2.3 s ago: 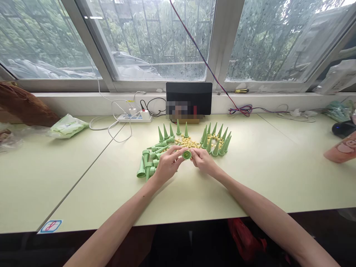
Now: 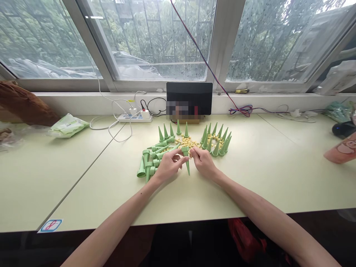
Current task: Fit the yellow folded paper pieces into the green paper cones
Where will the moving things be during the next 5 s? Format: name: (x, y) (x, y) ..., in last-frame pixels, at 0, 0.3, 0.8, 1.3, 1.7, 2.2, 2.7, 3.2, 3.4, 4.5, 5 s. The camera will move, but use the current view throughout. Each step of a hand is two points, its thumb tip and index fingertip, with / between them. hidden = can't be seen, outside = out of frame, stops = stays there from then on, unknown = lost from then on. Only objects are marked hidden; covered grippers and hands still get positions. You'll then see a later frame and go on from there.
left hand: (190, 158)/(183, 161) (190, 157)/(183, 160) (188, 153)/(186, 147) (189, 155)/(188, 149) (189, 155)/(189, 150) (189, 155)/(190, 154) (190, 154)/(190, 159) (189, 156)/(190, 156) (190, 156)/(189, 158) (187, 156)/(185, 150) (185, 159)/(185, 155)
right hand: (191, 150)/(196, 158) (191, 149)/(195, 159) (187, 152)/(190, 160) (185, 157)/(191, 161) (185, 158)/(194, 161) (185, 158)/(194, 160) (188, 151)/(192, 162) (185, 159)/(193, 161) (185, 159)/(193, 161) (190, 153)/(193, 160) (188, 158)/(190, 162)

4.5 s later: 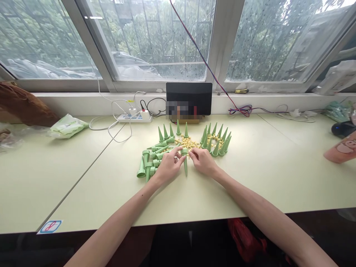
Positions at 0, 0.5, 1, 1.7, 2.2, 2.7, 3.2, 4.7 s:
left hand: (187, 156)/(185, 150) (185, 159)/(185, 155) (184, 157)/(185, 153) (196, 173)/(190, 180) (196, 173)/(188, 181) (195, 172)/(187, 181) (194, 171)/(187, 179) (184, 156)/(185, 152)
right hand: (190, 153)/(193, 160) (188, 158)/(190, 162) (193, 148)/(193, 151) (182, 139)/(183, 141) (177, 142)/(176, 143) (177, 144)/(177, 144) (175, 139)/(176, 143) (194, 149)/(194, 150)

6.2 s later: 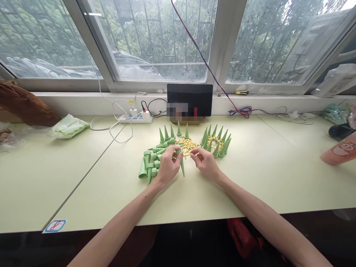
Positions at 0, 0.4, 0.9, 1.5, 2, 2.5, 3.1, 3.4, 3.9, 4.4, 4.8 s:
right hand: (191, 155)/(191, 155) (190, 156)/(190, 156) (190, 156)/(189, 157) (190, 155)/(190, 158) (190, 155)/(190, 158) (189, 157)/(189, 155) (190, 156)/(191, 161) (189, 157)/(189, 158) (191, 155)/(193, 164) (190, 155)/(192, 162) (189, 157)/(190, 159)

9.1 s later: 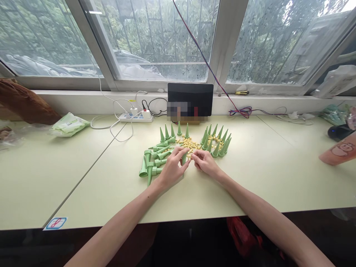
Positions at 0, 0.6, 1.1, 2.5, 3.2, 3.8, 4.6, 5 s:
green cone: (184, 159) (183, 160) (183, 160) (184, 159) (185, 160) (187, 154) (192, 159) (191, 160)
left hand: (189, 160)/(191, 151) (189, 159)/(192, 152) (189, 159)/(191, 151) (189, 159)/(190, 151) (188, 154)/(189, 150) (185, 150)/(185, 149) (192, 164)/(193, 160) (191, 164)/(190, 165)
right hand: (191, 155)/(194, 161) (191, 153)/(192, 160) (191, 155)/(192, 159) (191, 155)/(193, 160) (192, 152)/(193, 158) (189, 158)/(190, 154) (191, 153)/(194, 159) (190, 155)/(191, 156)

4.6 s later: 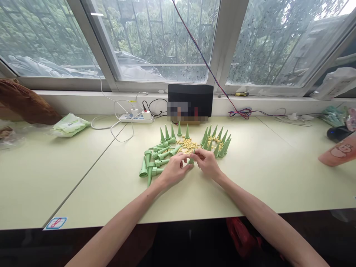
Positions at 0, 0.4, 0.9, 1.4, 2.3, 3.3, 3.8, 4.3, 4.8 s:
green cone: (192, 159) (191, 161) (191, 160) (198, 155) (188, 161) (192, 135) stops
left hand: (192, 165)/(193, 161) (191, 164)/(190, 166) (193, 165)/(190, 156) (191, 162)/(190, 157) (192, 165)/(191, 169) (192, 166)/(192, 170) stops
right hand: (191, 154)/(194, 159) (190, 156)/(191, 157) (193, 154)/(195, 160) (202, 147)/(201, 151) (196, 151)/(197, 156) (197, 130)/(194, 132) (199, 130)/(195, 133) (189, 125)/(189, 129) (194, 126)/(189, 131)

